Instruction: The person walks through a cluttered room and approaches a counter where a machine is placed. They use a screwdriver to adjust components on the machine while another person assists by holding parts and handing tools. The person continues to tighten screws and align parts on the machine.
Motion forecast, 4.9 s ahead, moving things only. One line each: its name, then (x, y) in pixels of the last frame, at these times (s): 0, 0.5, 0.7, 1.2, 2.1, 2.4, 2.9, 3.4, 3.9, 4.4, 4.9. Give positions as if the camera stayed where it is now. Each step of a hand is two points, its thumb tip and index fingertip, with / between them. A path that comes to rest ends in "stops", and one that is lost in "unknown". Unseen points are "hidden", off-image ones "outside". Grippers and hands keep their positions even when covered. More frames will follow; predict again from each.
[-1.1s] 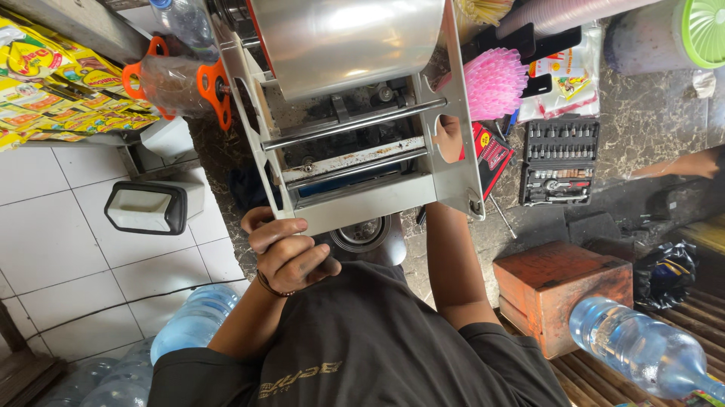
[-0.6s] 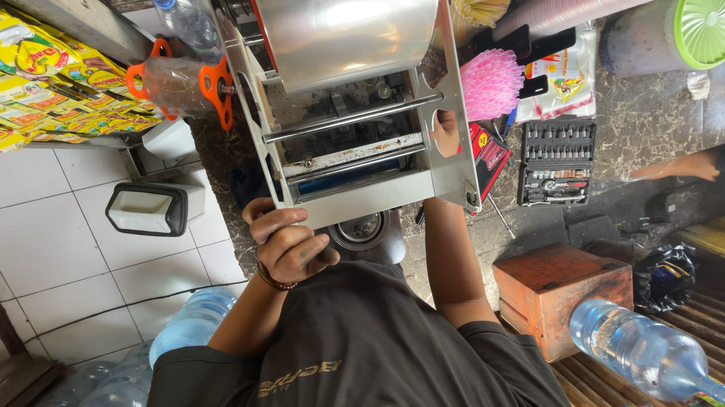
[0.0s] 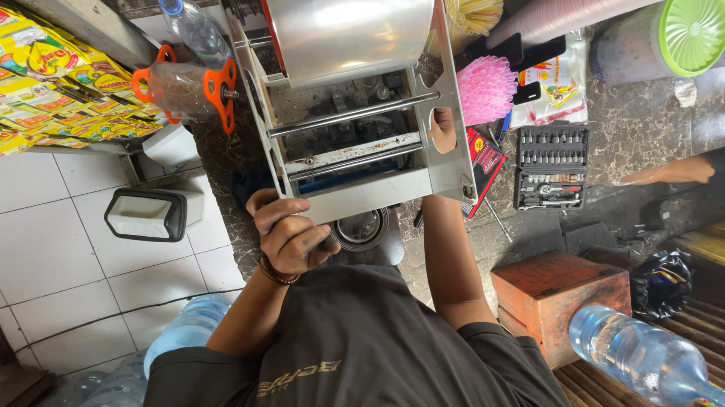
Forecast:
metal cup sealing machine with film roll: (351, 114) (355, 112) (355, 111) (358, 110) (361, 108) (363, 107) (365, 105) (367, 106) stops
left hand: (345, 249)/(327, 230) (347, 248)/(329, 228) (349, 246)/(331, 227) (351, 246)/(333, 226) (355, 244)/(337, 223) (357, 242)/(339, 222) (359, 239)/(341, 221) stops
right hand: (427, 107)/(425, 97) (428, 105)/(425, 97) (428, 104)/(426, 96) (429, 103)/(426, 95) (432, 102)/(429, 91) (433, 101)/(431, 91) (432, 93)/(427, 96) (434, 97)/(431, 95) stops

